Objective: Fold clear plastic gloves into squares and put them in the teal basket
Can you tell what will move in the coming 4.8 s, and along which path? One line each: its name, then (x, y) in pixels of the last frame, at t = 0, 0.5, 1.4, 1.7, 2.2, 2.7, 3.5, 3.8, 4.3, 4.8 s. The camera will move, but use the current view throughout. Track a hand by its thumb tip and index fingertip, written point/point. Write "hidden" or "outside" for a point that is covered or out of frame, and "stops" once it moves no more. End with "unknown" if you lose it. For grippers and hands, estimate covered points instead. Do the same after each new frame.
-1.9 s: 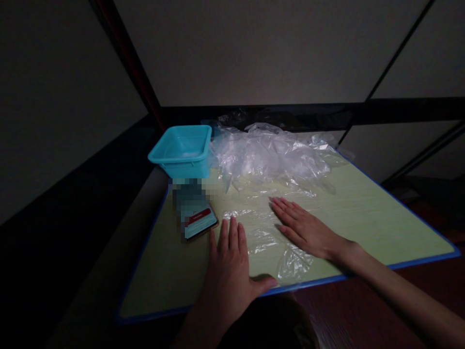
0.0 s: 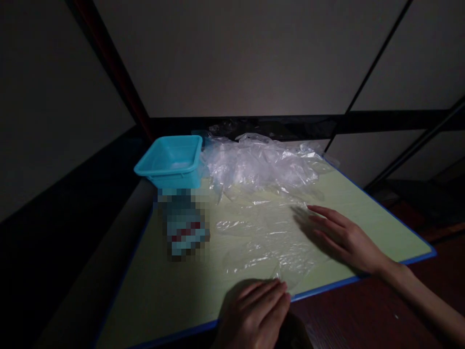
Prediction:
clear plastic glove: (267, 238) (274, 229) (280, 229) (276, 221) (274, 222) (269, 218) (271, 221) (271, 223) (272, 226) (271, 228)
left hand: (283, 314)/(295, 299) (280, 259)/(294, 262) (265, 241)/(273, 224) (294, 282)/(292, 241) (295, 288)/(289, 245) (280, 287)/(283, 245) (279, 294)/(286, 251) (280, 294)/(286, 249) (281, 289)/(286, 249) (283, 289)/(285, 249)
right hand: (317, 233)/(304, 219) (321, 262)/(309, 254) (315, 242)/(307, 220) (295, 293)/(287, 238) (298, 297)/(289, 240) (270, 295)/(267, 233) (286, 284)/(286, 231) (307, 269)/(309, 227) (314, 264)/(319, 224) unknown

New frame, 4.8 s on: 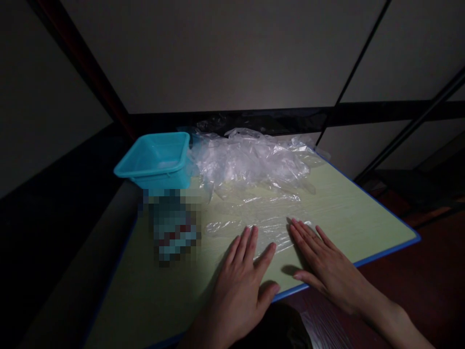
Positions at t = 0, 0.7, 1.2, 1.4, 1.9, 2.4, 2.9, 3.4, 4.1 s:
clear plastic glove: (263, 225) (264, 224) (265, 223) (263, 224) (263, 226) (264, 228) (266, 226) (265, 227) (258, 233)
left hand: (277, 285)/(278, 245) (274, 286)/(278, 246) (267, 284)/(269, 240) (242, 252)/(242, 221) (252, 264)/(257, 251) (249, 260)/(258, 250) (247, 258)/(258, 248) (236, 275)/(250, 254) (242, 201)/(250, 193)

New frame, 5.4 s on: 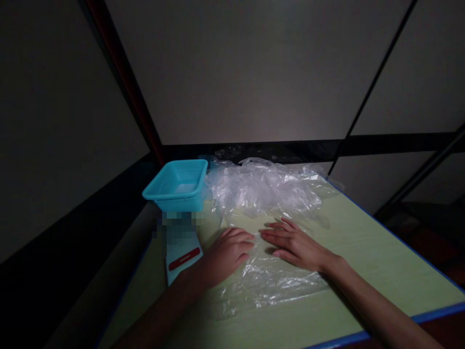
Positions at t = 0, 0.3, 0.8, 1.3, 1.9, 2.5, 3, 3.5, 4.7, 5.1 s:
clear plastic glove: (265, 269) (266, 271) (266, 272) (268, 269) (274, 268) (286, 280) (286, 282) (276, 283) (270, 287) (271, 292)
left hand: (250, 255)/(256, 253) (251, 262)/(257, 253) (251, 262)/(258, 254) (247, 251)/(259, 243) (234, 245)/(249, 229) outside/(315, 324) outside/(318, 324) (263, 278)/(272, 278) (227, 238)/(234, 238) (233, 243)/(239, 247)
right hand: (273, 257)/(260, 237) (274, 257)/(262, 239) (275, 256)/(263, 237) (283, 234)/(276, 226) (289, 233)/(283, 228) (292, 227)/(283, 229) (287, 241)/(271, 234) (290, 230)/(281, 225) (274, 226)/(264, 223) (276, 227)/(272, 230)

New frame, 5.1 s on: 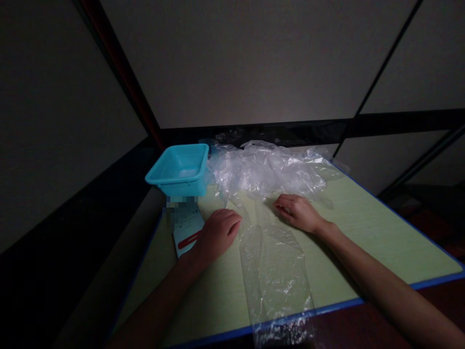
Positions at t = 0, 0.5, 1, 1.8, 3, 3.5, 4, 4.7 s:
clear plastic glove: (273, 266) (275, 264) (274, 266) (275, 262) (280, 258) (274, 253) (268, 226) (268, 223)
left hand: (237, 223)/(242, 227) (253, 230)/(260, 234) (243, 226)/(255, 228) (259, 263)/(265, 250) (255, 257)/(271, 252) (259, 255)/(270, 254) (259, 236)/(261, 244) unknown
right hand: (278, 208)/(274, 211) (279, 209)/(274, 212) (276, 231)/(268, 222) (305, 325)/(273, 300) (301, 255)/(280, 246) (295, 248)/(277, 243) (289, 234)/(284, 235) (293, 227)/(292, 197)

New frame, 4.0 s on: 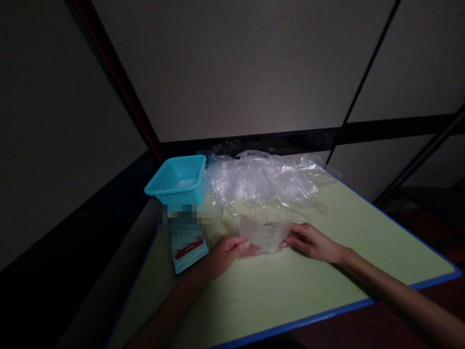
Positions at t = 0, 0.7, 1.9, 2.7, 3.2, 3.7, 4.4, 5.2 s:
right hand: (285, 241)/(280, 243) (289, 234)/(287, 204) (294, 238)/(292, 211) (296, 243)/(290, 211) (295, 249)/(285, 232) (281, 301)/(271, 248) (283, 301)/(272, 252) (294, 298)/(283, 252)

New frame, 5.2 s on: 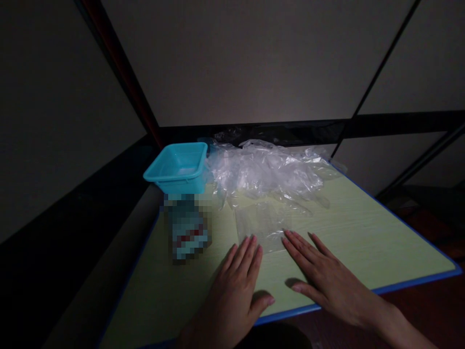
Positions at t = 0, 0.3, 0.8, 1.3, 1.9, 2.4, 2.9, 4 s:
clear plastic glove: (264, 228) (263, 228) (263, 229) (264, 229) (266, 229) (268, 227) (269, 231) (277, 241)
left hand: (268, 297)/(267, 250) (258, 295)/(264, 249) (259, 291)/(264, 252) stops

